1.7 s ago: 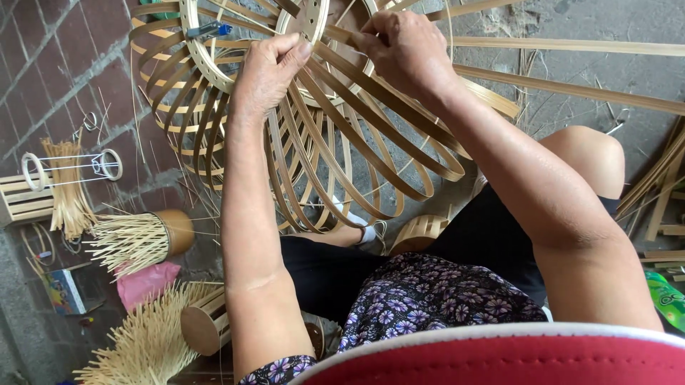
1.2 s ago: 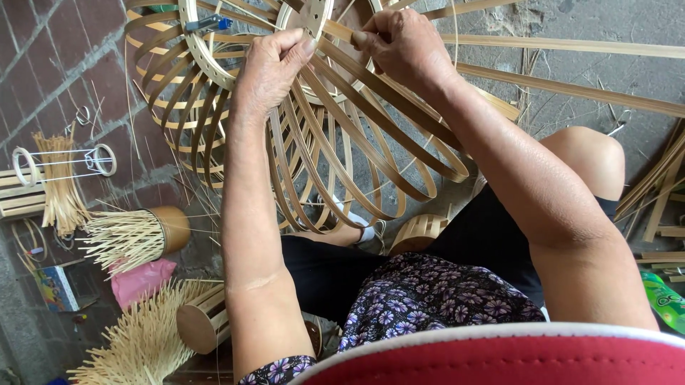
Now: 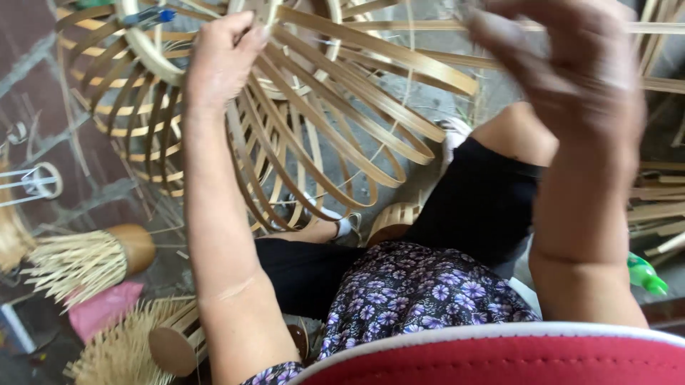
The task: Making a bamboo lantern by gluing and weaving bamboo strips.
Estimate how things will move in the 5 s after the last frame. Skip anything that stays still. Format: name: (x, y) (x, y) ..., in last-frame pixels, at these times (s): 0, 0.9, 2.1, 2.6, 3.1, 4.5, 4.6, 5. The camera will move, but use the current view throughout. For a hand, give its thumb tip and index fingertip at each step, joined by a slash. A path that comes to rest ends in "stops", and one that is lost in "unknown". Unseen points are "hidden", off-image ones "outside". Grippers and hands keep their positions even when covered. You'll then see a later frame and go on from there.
round bamboo lantern frame: (273, 75) (280, 76) (283, 77) (287, 77) (281, 79) (282, 71) (281, 72) (287, 62)
left hand: (269, 28)/(260, 48) (266, 39)/(252, 56) (272, 47)/(264, 53) (274, 48)/(267, 53) (273, 47)/(263, 52) (273, 31)/(265, 57) (275, 30)/(271, 51) (282, 30)/(275, 56)
right hand: (483, 42)/(487, 47) outside/(619, 69) (337, 33)/(345, 39) (333, 28)/(337, 30) (371, 5)/(378, 0) unknown

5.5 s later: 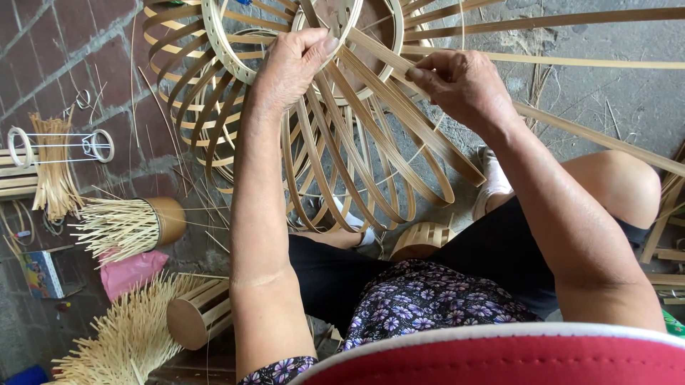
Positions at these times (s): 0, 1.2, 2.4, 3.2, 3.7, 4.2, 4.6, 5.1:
round bamboo lantern frame: (334, 75) (333, 79) (329, 81) (325, 83) (314, 86) (327, 79) (332, 73) (335, 75)
left hand: (335, 42)/(324, 66) (334, 43)/(331, 38) (343, 45)/(355, 30) (335, 42)/(335, 32) (313, 36)/(316, 33) (329, 36)/(320, 53) (331, 37)/(334, 33) (331, 37)/(334, 40)
right hand: (413, 75)/(415, 79) (404, 74)/(404, 81) (402, 74)/(405, 79) (680, 154)/(678, 154) outside unknown

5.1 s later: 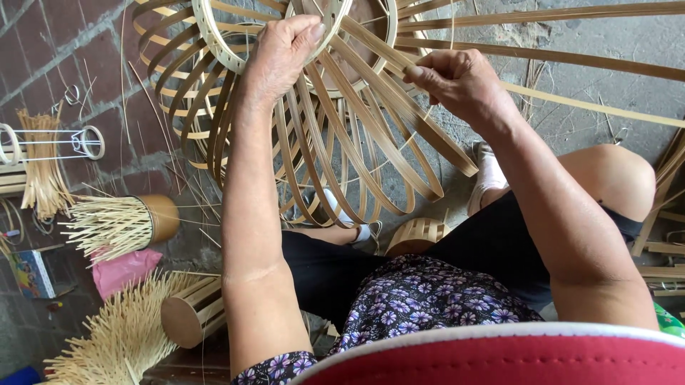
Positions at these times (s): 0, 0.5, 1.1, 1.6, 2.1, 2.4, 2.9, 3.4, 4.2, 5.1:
round bamboo lantern frame: (326, 66) (326, 66) (326, 66) (325, 65) (313, 65) (313, 69) (325, 65) (330, 66) (331, 65) (322, 62)
left hand: (323, 29)/(326, 32) (324, 30)/(326, 33) (323, 30)/(324, 25) (318, 29)/(321, 28) (314, 17)/(315, 16) (325, 10)/(319, 36) (335, 18)/(322, 42) (334, 24)/(332, 38) (334, 23)/(333, 35) (335, 3)/(325, 28)
right hand: (410, 73)/(407, 79) (408, 75)/(406, 80) (406, 76)/(408, 86) (407, 69)/(410, 57) (631, 142)/(623, 141) outside (512, 66)/(508, 65) (392, 41)/(401, 47) (389, 34)/(394, 37) (667, 138)/(660, 131)

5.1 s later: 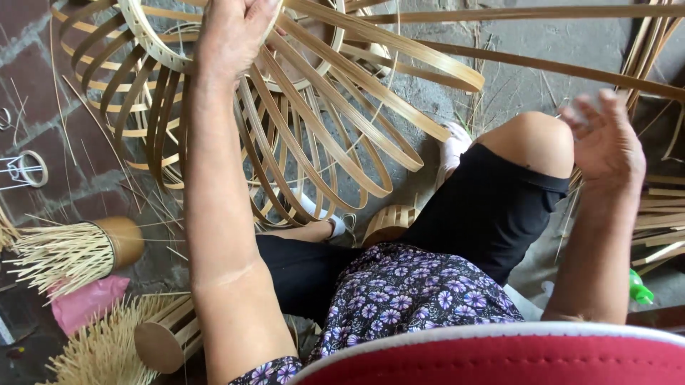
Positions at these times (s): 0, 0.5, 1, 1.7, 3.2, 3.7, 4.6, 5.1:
round bamboo lantern frame: (270, 59) (274, 64) (277, 57) (280, 59) (276, 51) (280, 47) (291, 51) (292, 49)
left hand: outside/(267, 23) (280, 18)/(267, 44) (280, 19)/(277, 37) (275, 22)/(276, 34) outside/(277, 15) (282, 6)/(268, 27) (286, 6)/(270, 35) (286, 8)/(278, 33)
right hand: (613, 99)/(607, 93) (664, 114)/(646, 123) unknown

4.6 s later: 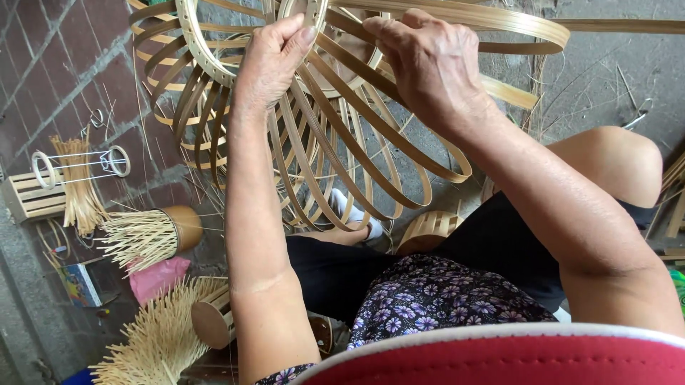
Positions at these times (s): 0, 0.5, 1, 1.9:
right hand: (377, 35)/(371, 20) (376, 39)/(368, 24) (381, 37)/(370, 27) (381, 51)/(375, 28)

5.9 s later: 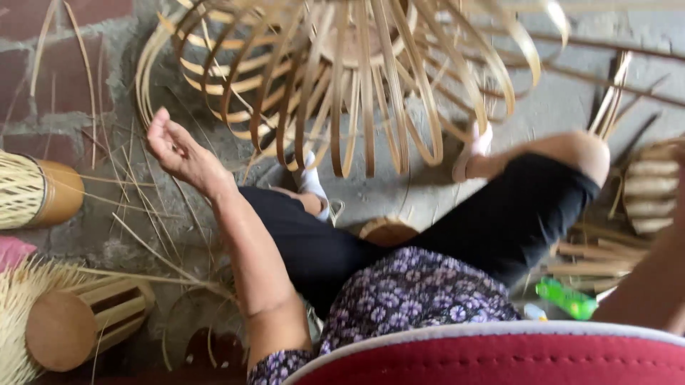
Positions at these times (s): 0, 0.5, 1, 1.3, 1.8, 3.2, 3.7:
left hand: (167, 126)/(162, 116) (99, 88)/(91, 76) (109, 83)/(105, 72) (107, 76)/(100, 64) (110, 85)/(106, 75) (120, 83)/(116, 70) (121, 84)/(118, 73)

